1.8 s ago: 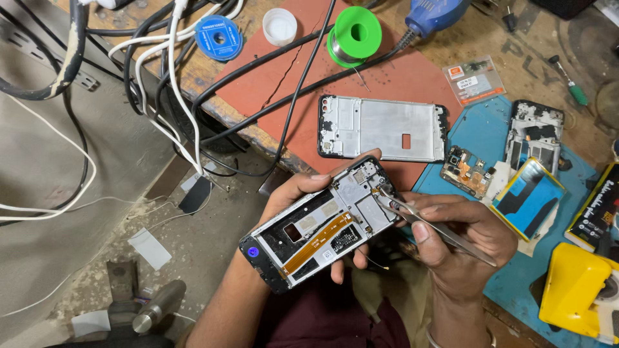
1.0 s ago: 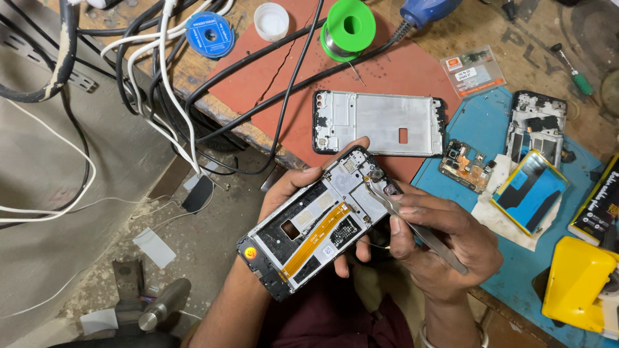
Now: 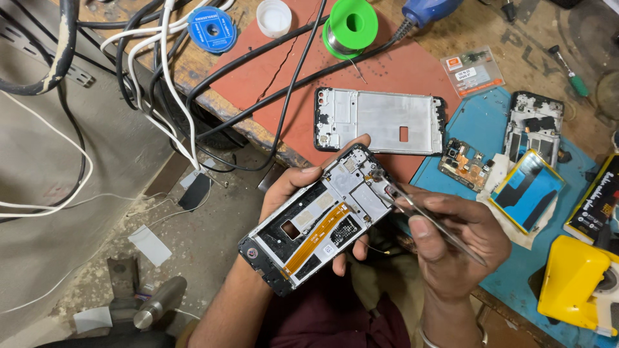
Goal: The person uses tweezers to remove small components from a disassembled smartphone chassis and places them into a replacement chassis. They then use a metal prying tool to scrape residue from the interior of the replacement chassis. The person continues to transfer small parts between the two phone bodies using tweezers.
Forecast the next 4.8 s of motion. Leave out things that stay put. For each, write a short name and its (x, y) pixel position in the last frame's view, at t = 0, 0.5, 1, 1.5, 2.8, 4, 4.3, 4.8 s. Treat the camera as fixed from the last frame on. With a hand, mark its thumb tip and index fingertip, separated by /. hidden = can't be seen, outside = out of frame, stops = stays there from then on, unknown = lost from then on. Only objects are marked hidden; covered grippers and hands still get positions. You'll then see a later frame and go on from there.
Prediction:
phone chassis with orange flex cable: (317, 220) (325, 220) (319, 253) (332, 216) (330, 153) (325, 150) stops
curved metal tweezers: (435, 223) (454, 221) (465, 190) (494, 214) (389, 287) (378, 284) (374, 286) (397, 280)
small metal phone component: (376, 175) (385, 187) (397, 238) (414, 258) (343, 236) (341, 233) stops
left hand: (311, 166)/(370, 139) (312, 181)/(372, 164) (342, 206)/(388, 195) (288, 139)/(381, 156) (272, 125)/(369, 132) (271, 124)/(358, 125) stops
right hand: (425, 217)/(434, 206) (464, 224)/(453, 206) (428, 203)/(445, 190) (440, 227)/(476, 216) (366, 281)/(374, 269) (359, 278)/(361, 261) (357, 275)/(356, 255) (367, 262)/(379, 247)

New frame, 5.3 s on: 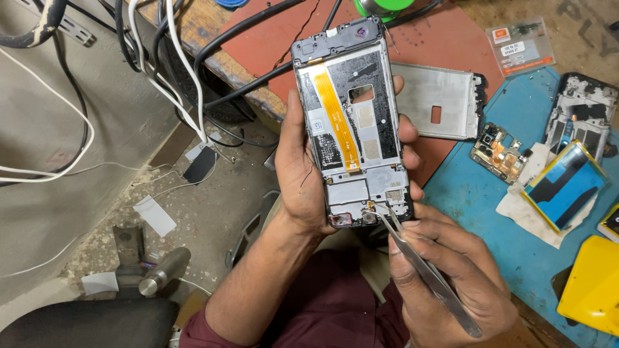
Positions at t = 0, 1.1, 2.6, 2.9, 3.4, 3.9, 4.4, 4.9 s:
phone chassis with orange flex cable: (352, 123) (342, 119) (345, 118) (346, 119) (345, 120) (346, 122) (339, 123) (338, 122)
curved metal tweezers: (427, 270) (396, 272) (430, 255) (433, 253) (441, 249) (447, 253) (432, 262) (431, 248)
left hand: (288, 94)/(387, 96) (276, 96)/(372, 91) (278, 96)/(376, 91) (278, 96)/(376, 89) (277, 96)/(378, 89) (276, 100)/(378, 87) (271, 102)/(376, 93) (269, 100)/(375, 92)
right hand: (394, 240)/(412, 230) (372, 258)/(387, 243) (397, 233)/(409, 233) (399, 232)/(411, 228) (403, 231)/(412, 222) (411, 230)/(422, 224) (417, 250)/(431, 236) (414, 242)/(426, 238)

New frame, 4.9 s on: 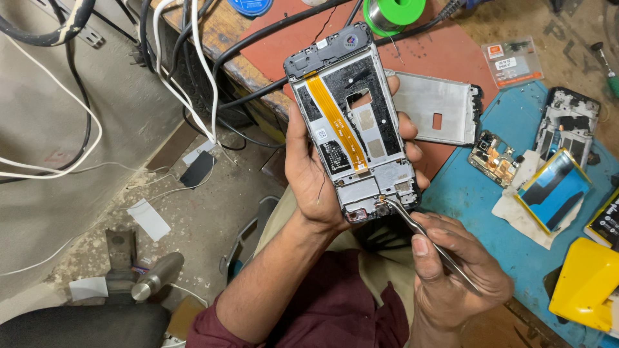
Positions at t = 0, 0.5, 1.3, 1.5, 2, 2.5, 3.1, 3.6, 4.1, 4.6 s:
phone chassis with orange flex cable: (351, 124) (352, 123) (353, 124) (353, 124) (323, 124) (323, 125) (321, 126) (311, 151) (313, 230) (394, 229)
curved metal tweezers: (434, 245) (432, 252) (439, 247) (449, 250) (492, 210) (477, 198) (502, 208) (490, 216) (516, 144) (525, 200)
small metal phone component: (382, 208) (381, 210) (383, 209) (396, 211) (432, 179) (423, 174) (423, 174) (423, 174) (423, 174) hidden
left hand: (286, 102)/(387, 97) (285, 102)/(390, 93) (287, 103)/(390, 97) (286, 102)/(388, 96) (255, 111)/(353, 83) (253, 112)/(351, 81) (250, 121)/(339, 82) (240, 179)/(309, 94) (322, 310)/(252, 181) (302, 232)/(314, 172)
right hand: (418, 239)/(430, 235) (416, 240)/(427, 240) (424, 238)/(435, 236) (436, 242)/(449, 240) (477, 196)/(487, 192) (462, 187)/(477, 175) (532, 207)/(501, 187) (461, 218)/(470, 206) (460, 135)/(510, 100) (472, 209)/(513, 172)

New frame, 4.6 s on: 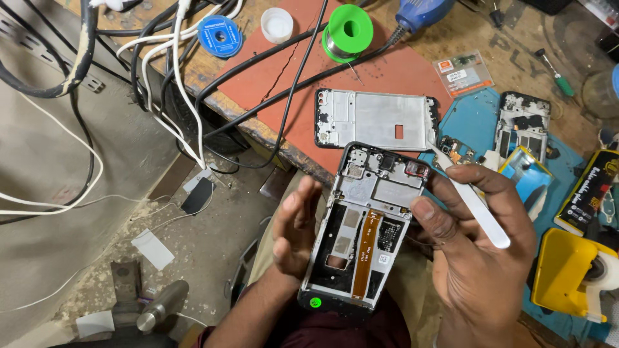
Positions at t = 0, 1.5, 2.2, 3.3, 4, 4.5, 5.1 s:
phone chassis with orange flex cable: (362, 230) (339, 225) (337, 224) (338, 224) (336, 224) stops
curved metal tweezers: (468, 193) (420, 207) (406, 201) stops
left hand: (281, 241)/(291, 186) (311, 177)/(368, 182) (310, 172)/(366, 174) (309, 173)/(364, 178) (309, 174)/(364, 181) (310, 176)/(361, 177) (309, 171)/(359, 162)
right hand: (426, 206)/(456, 170) (398, 201)/(409, 190) (387, 198)/(397, 186) (386, 199)/(395, 189) (386, 198)/(395, 189) (386, 198)/(395, 189) (390, 194)/(397, 186)

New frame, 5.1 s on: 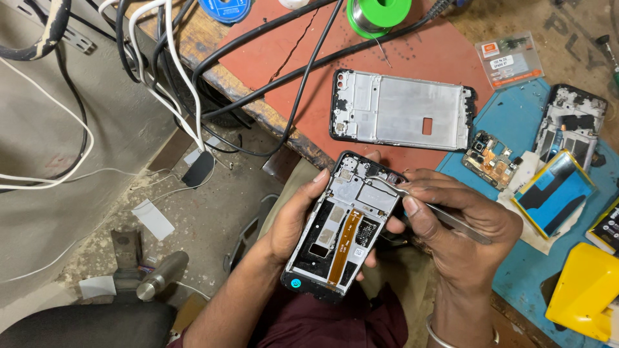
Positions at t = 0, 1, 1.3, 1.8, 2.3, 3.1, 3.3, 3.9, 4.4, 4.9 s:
curved metal tweezers: (431, 208) (431, 212) (429, 212) (425, 215) (431, 211) (421, 216) (422, 215) (433, 208) (428, 209) (424, 210)
left hand: (320, 166)/(376, 158) (321, 167)/(375, 158) (321, 167)/(375, 158) (317, 169)/(372, 160) (317, 166)/(380, 172) (316, 163)/(375, 162) stops
right hand: (412, 200)/(420, 192) (410, 203)/(421, 196) (409, 204)/(420, 197) (405, 207)/(414, 199) (412, 207)/(423, 196) (399, 214)/(410, 201) (400, 212)/(411, 201) (414, 204)/(424, 194) (408, 209)/(420, 198) (405, 212)/(417, 199)

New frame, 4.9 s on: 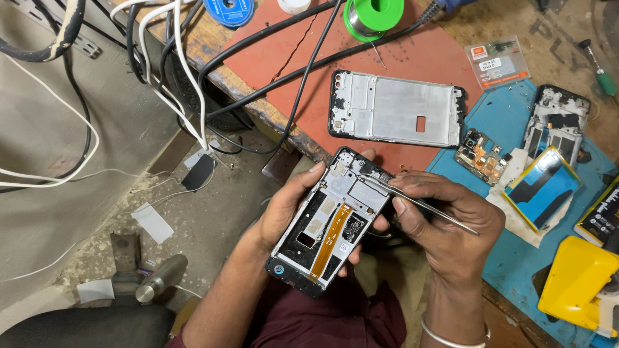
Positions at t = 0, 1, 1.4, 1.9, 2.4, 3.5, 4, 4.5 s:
phone chassis with orange flex cable: (330, 222) (327, 223) (328, 223) (327, 223) (326, 223) (329, 224) (327, 218) (310, 205)
curved metal tweezers: (419, 202) (417, 206) (418, 205) (417, 206) (414, 206) (431, 204) (445, 199) (446, 197)
left hand: (316, 160)/(371, 156) (316, 161)/(371, 158) (316, 161)/(371, 157) (316, 160)/(371, 156) (316, 160)/(371, 156) (321, 164)/(373, 156) (302, 159)/(372, 175) (268, 152)/(345, 152)
right hand: (401, 204)/(412, 191) (397, 208)/(411, 199) (397, 206)/(412, 195) (395, 208)/(411, 196) (393, 208)/(407, 201) (416, 200)/(429, 192) (429, 195)/(446, 194) (431, 193)/(447, 191)

